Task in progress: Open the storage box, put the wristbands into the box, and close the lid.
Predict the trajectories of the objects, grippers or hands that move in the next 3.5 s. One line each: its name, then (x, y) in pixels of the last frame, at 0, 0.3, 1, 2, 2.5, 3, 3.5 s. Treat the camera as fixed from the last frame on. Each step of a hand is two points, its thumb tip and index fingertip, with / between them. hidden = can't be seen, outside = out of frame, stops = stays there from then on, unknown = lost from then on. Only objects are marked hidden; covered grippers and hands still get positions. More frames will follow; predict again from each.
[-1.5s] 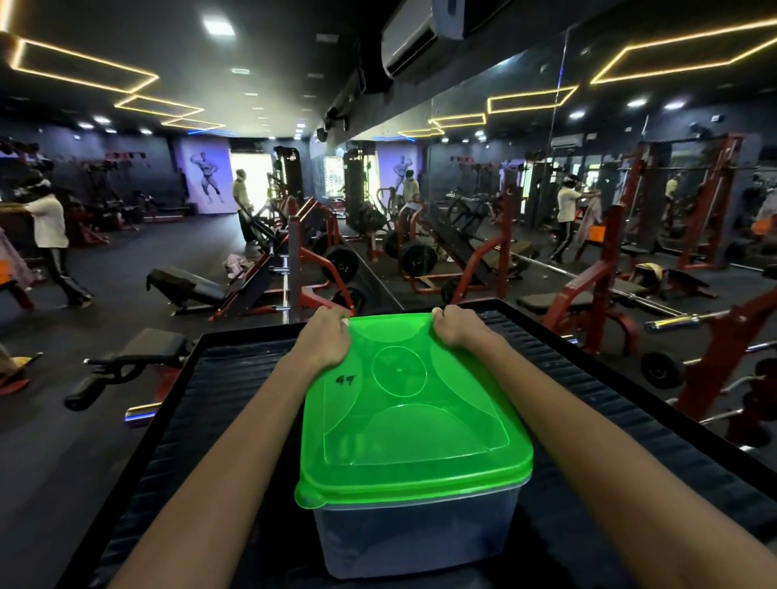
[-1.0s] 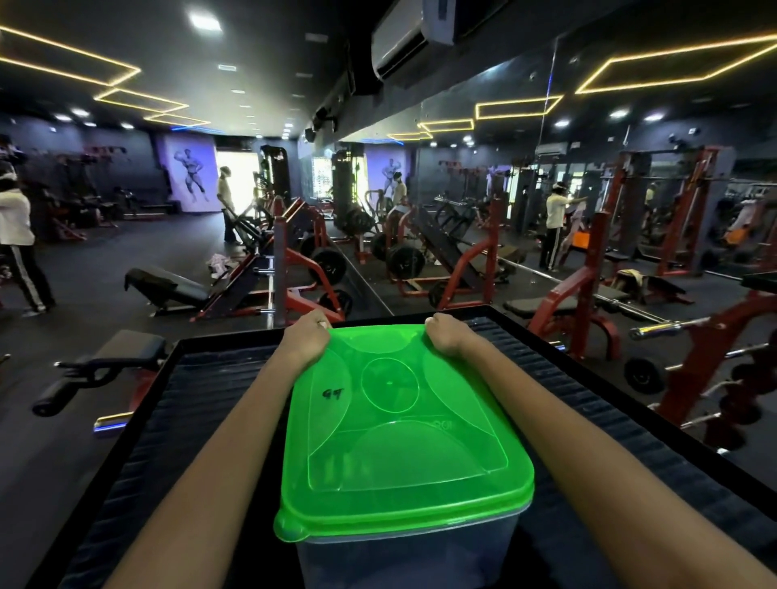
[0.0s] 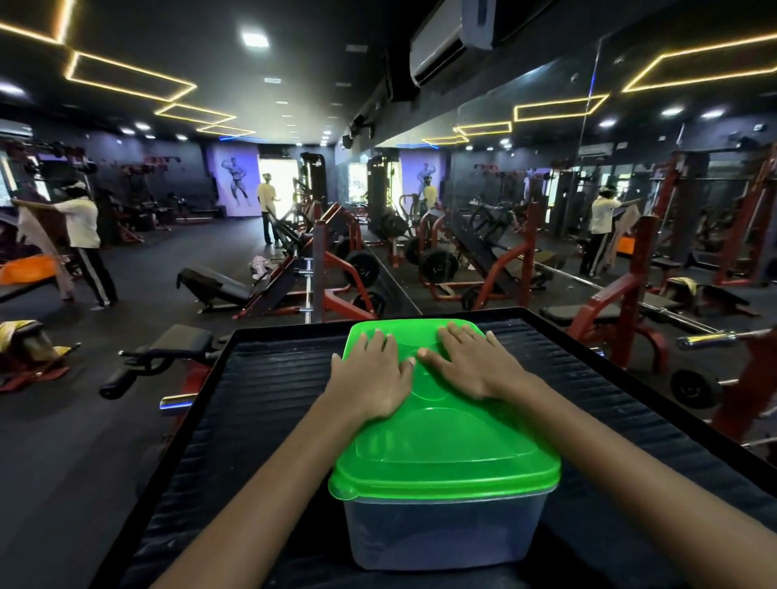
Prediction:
clear plastic storage box with green lid: (442, 442) (442, 442) (430, 436) (428, 369) (408, 341) (412, 342) (509, 330)
left hand: (416, 365)/(393, 335) (423, 396)/(402, 354) (372, 340)/(381, 346) (385, 379)/(336, 351) (378, 368)/(331, 344) (380, 375)/(346, 355) (472, 365)/(439, 341)
right hand: (419, 355)/(438, 326) (422, 389)/(431, 345) (476, 515)/(463, 416) (481, 415)/(494, 363) (460, 363)/(469, 341) (462, 375)/(477, 345) (542, 355)/(568, 349)

